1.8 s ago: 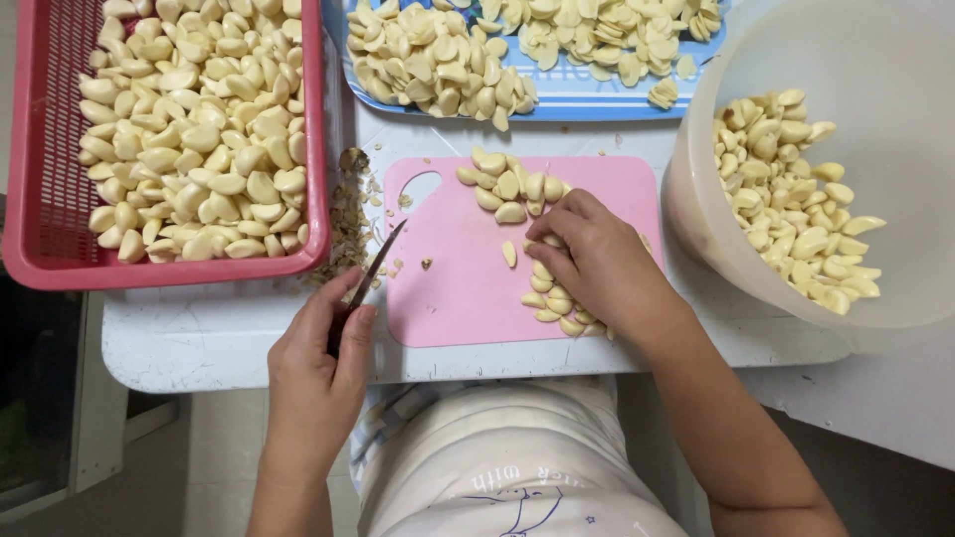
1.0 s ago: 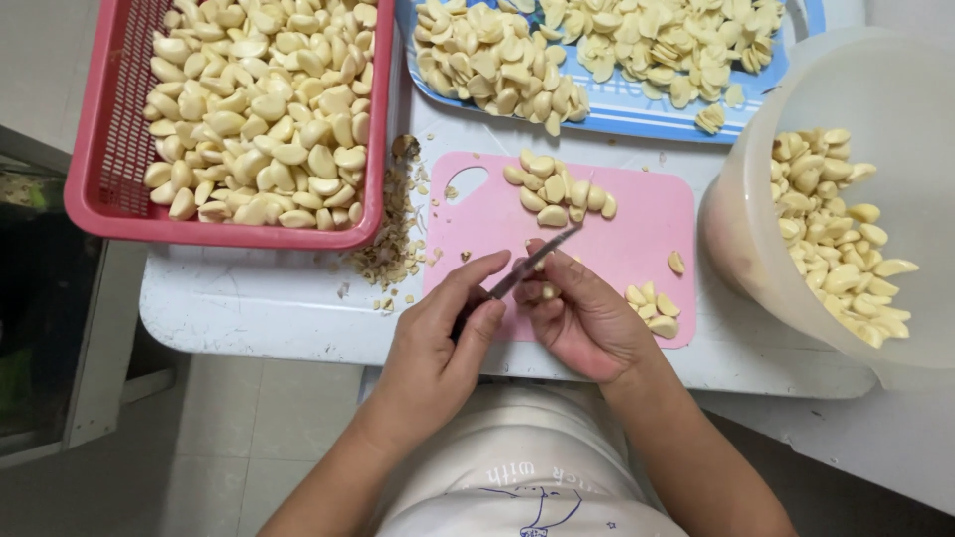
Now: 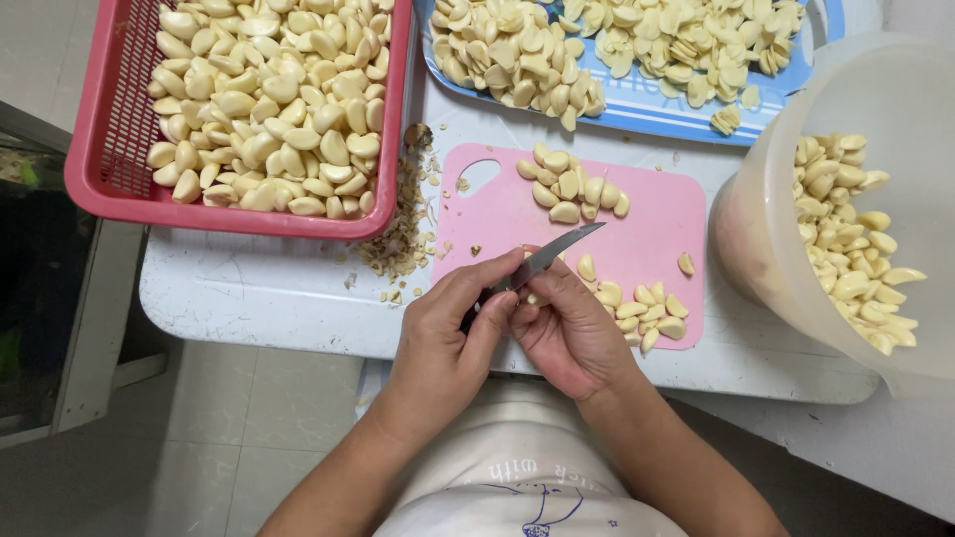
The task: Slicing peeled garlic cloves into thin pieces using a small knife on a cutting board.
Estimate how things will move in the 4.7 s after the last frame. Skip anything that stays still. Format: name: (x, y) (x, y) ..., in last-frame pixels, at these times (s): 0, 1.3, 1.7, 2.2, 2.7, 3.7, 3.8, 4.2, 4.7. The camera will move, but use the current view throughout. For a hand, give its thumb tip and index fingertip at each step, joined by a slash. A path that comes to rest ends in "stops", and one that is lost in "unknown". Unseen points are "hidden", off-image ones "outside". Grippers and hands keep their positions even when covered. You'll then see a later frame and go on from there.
small paring knife: (525, 270) hidden (377, 262) (418, 254) (591, 310) (589, 266) (577, 244) (475, 256) (515, 287)
slender peeled garlic clove: (558, 250) (558, 250) (553, 254) (606, 250) (582, 278) (582, 277) (604, 273) hidden hidden
left hand: (509, 293)/(524, 251) (370, 286)/(372, 254) (380, 289)/(375, 251) (419, 291)/(417, 255) (573, 331)/(594, 281) (574, 290)/(583, 255) (557, 273)/(568, 235) (463, 274)/(462, 246) (501, 311)/(506, 266)
right hand: (529, 270)/(526, 259) (495, 163)/(470, 128) (543, 272)/(544, 245) (618, 247)/(605, 211) (596, 269)/(583, 246) (594, 274)/(594, 245) (620, 268)/(614, 239) (582, 307)/(575, 285) (608, 286)/(578, 280)

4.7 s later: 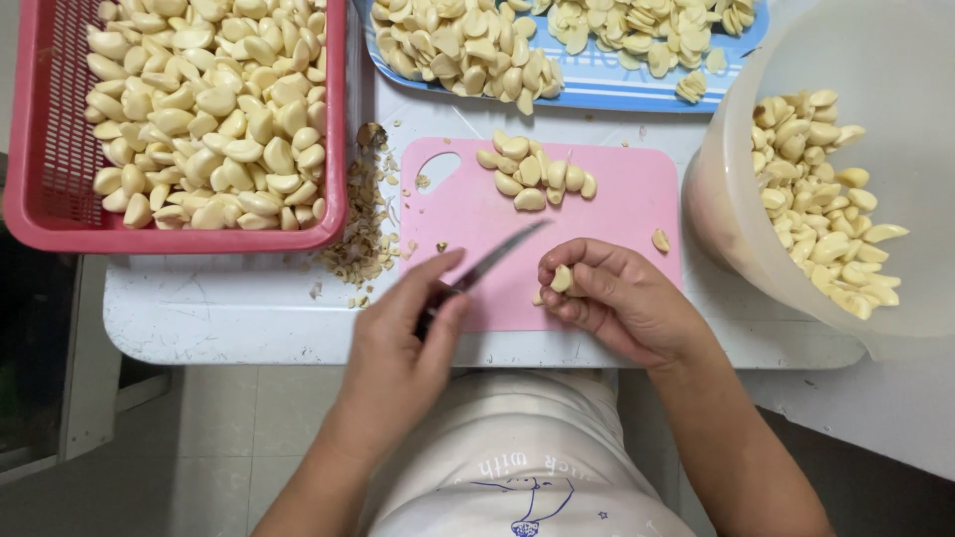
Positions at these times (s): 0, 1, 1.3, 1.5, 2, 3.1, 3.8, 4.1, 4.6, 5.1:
small paring knife: (472, 276) (539, 292) (512, 258) (474, 248) (434, 257) (488, 283) (546, 294) (547, 291) (516, 264) (406, 246)
stubby peeled garlic clove: (561, 279) (537, 280) (524, 285) (539, 269) hidden hidden hidden hidden hidden hidden
pale peeled garlic clove: hidden hidden hidden hidden hidden (584, 269) (554, 276) (552, 278) (540, 296) (587, 202)
left hand: (460, 302)/(461, 255) (521, 317)/(529, 280) (503, 289)/(508, 258) (459, 273)/(467, 242) (422, 281)/(415, 247) (474, 310)/(475, 264) (531, 315)/(544, 270) (529, 314)/(542, 272) (499, 300)/(499, 281) (397, 280)/(397, 252)
right hand: (574, 266)/(545, 262) (547, 286)/(541, 276) (537, 278)/(527, 264) (555, 263)/(535, 249) (541, 309)/(544, 281) (586, 276)/(576, 257) (557, 290)/(550, 271) (563, 289)/(554, 272) (510, 297)/(512, 295) (566, 197)/(551, 174)

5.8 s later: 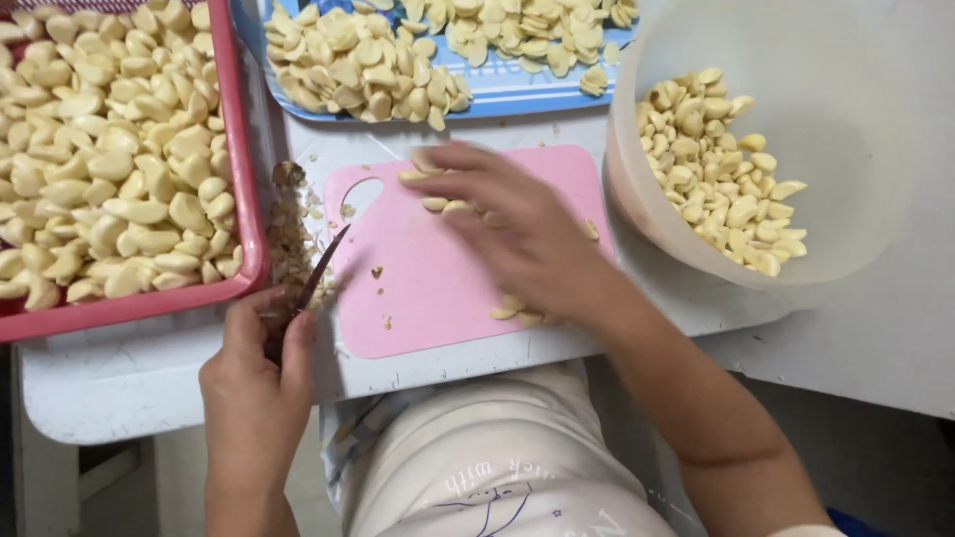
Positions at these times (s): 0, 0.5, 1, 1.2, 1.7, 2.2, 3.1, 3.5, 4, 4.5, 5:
small paring knife: (309, 289) (317, 288) (383, 332) (379, 327) (370, 315) (364, 292) (339, 295) (355, 301) (372, 299) (425, 302) (373, 291)
small heap of peeled garlic cloves: (522, 309) (513, 297) (452, 286) stops
long peeled garlic clove: hidden hidden hidden (497, 293) (501, 290) (533, 256) (532, 213) (532, 195) stops
plump peeled garlic clove: hidden hidden hidden hidden hidden hidden (446, 235) (446, 235) (427, 243) (440, 274) (441, 286)
left hand: (304, 323)/(282, 299) (311, 322)/(295, 295) (356, 373)/(352, 371) (297, 361)/(297, 353) (334, 363)/(335, 352) (350, 325)/(345, 295) (327, 333)/(317, 292) (346, 333)/(338, 292) (362, 329)/(354, 290) (413, 334)/(408, 289) (363, 327)/(366, 287)
right hand: (443, 213)/(410, 185) (489, 327)/(495, 276) (476, 271)/(461, 253) (517, 251)/(499, 237) (506, 305)/(505, 286) (546, 265)/(533, 241) (467, 246)/(464, 229) (459, 245)/(448, 229) (425, 253)/(431, 236) (441, 283)/(435, 260) (437, 298)/(439, 244)

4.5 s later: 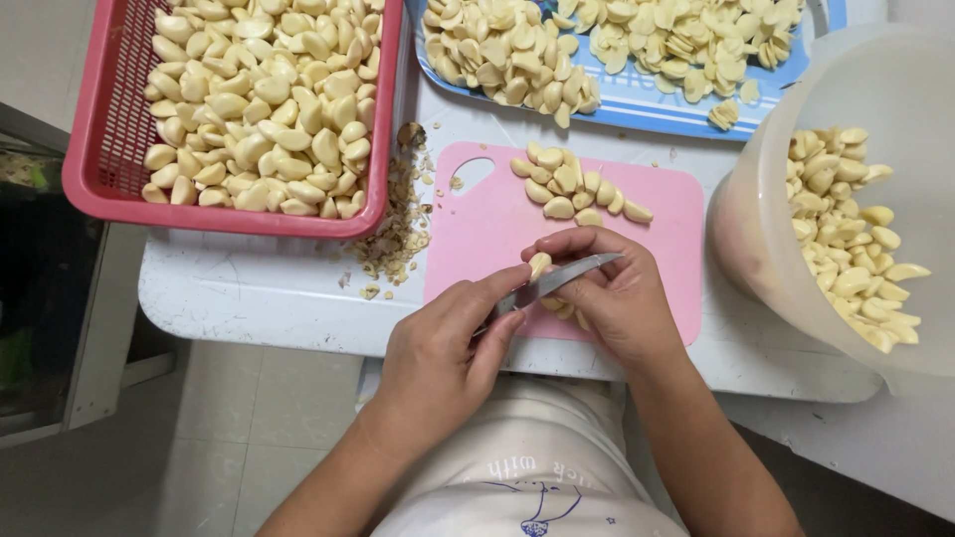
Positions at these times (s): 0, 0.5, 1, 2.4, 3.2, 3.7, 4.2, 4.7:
small paring knife: (537, 288) (491, 265) (469, 269) (435, 271) (552, 306) (548, 311) (551, 293) (435, 248)
plump peeled garlic clove: (540, 265) (537, 278) (617, 205) stops
short peeled garlic clove: hidden hidden hidden (570, 282) (560, 288) (547, 302) (560, 306) (593, 284)
left hand: (516, 315)/(525, 271) (474, 296)/(486, 259) (454, 298)/(459, 261) (428, 297)/(421, 258) (537, 331)/(550, 283) (525, 338)/(535, 306) (527, 324)/(531, 305) (427, 272)/(425, 242)
right hand: (543, 274)/(543, 251) (537, 288)/(551, 236) (621, 229)/(618, 218) (575, 265)/(562, 257) (584, 281)/(560, 276) (549, 304)/(540, 287) (554, 310)/(557, 269) (630, 237)/(610, 236)

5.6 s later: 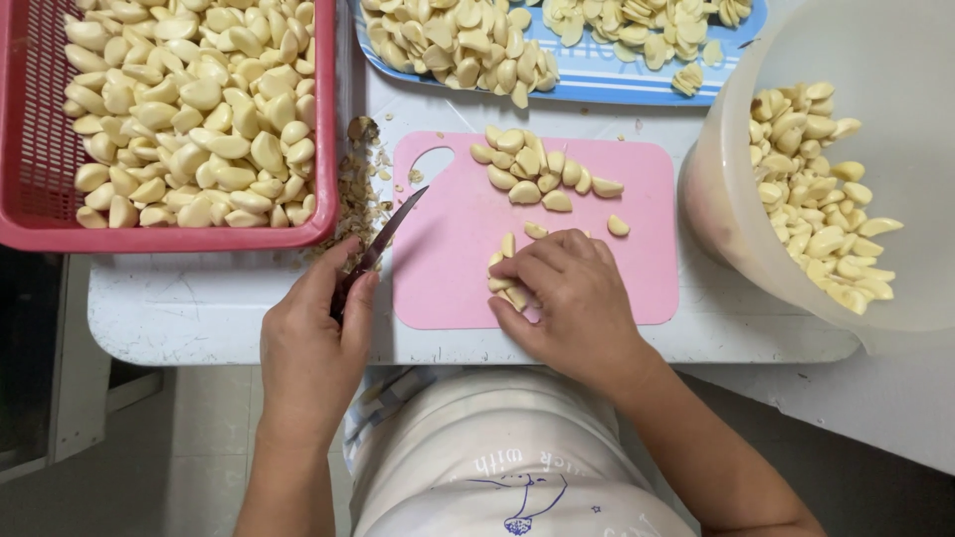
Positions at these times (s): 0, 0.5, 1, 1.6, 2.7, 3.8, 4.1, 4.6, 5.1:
small paring knife: (372, 252) (372, 257) (398, 264) (497, 266) (550, 301) (535, 316) (532, 316) (503, 293) (429, 263)
thin peeled garlic clove: hidden hidden hidden (560, 272) (550, 277) (535, 300) (526, 306) (531, 310) (585, 257)
left hand: (367, 274)/(354, 245) (367, 279)/(354, 249) (389, 291)/(384, 256) (485, 301)/(476, 236) (531, 326)/(538, 278) (516, 342)/(524, 297) (511, 344)/(517, 308) (484, 329)/(490, 307) (414, 299)/(417, 267)
right hand: (496, 299)/(500, 278) (578, 248)/(590, 225) (602, 251)/(585, 231) (553, 293)/(559, 241) (558, 266)/(551, 267) (548, 291)/(541, 288) (540, 294)/(532, 289) (507, 311)/(505, 308) (583, 237)/(570, 221)

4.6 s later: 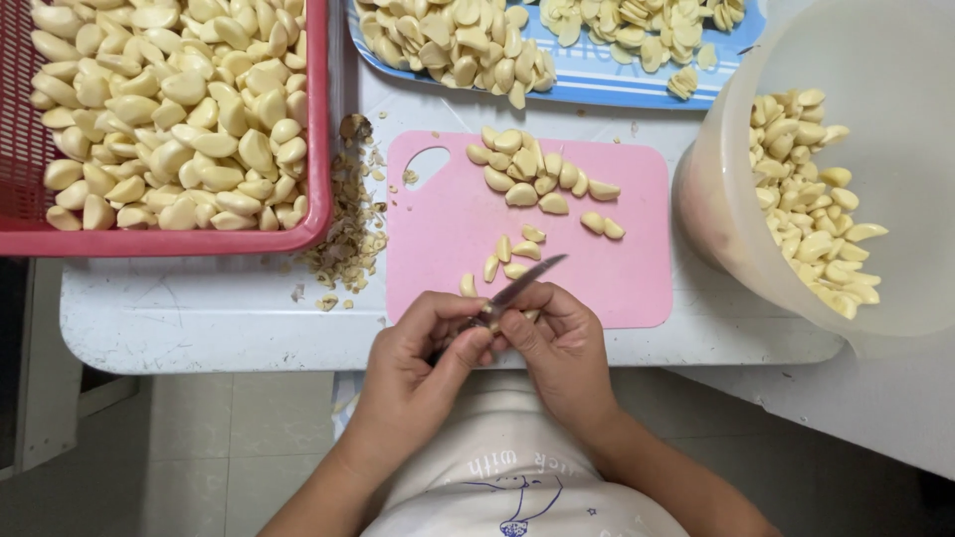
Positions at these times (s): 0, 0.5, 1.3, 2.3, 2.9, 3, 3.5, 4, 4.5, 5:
small paring knife: (501, 298) (424, 267) (468, 291) (525, 290) (398, 245) (390, 243) (455, 284) (504, 314) (503, 313) (493, 273)
rounded peeled garlic clove: (592, 222) (570, 236) (537, 257) (585, 230) stops
thin peeled garlic clove: (528, 315) (582, 261) hidden hidden hidden hidden hidden hidden hidden hidden
tiny peeled garlic clove: hidden (535, 300) (535, 300) (535, 300) (535, 300) (535, 300) (523, 289) (518, 285) (516, 288) (510, 283)
left hand: (481, 336)/(487, 312) (409, 304)/(412, 271) (454, 323)/(453, 269) (511, 314)/(516, 278) (389, 264)/(382, 232) (379, 262)/(376, 240) (445, 313)/(444, 262) (489, 340)/(506, 296) (488, 337)/(505, 285) (481, 313)/(489, 271)
right hand: (503, 315)/(501, 312) (580, 240)/(567, 224) (542, 262)/(538, 245) (514, 275)/(517, 266) (583, 264)/(573, 258) (551, 284)/(550, 271) (520, 305)/(529, 293) (524, 292)/(518, 276) (526, 298)/(514, 279) (516, 279)/(508, 263)

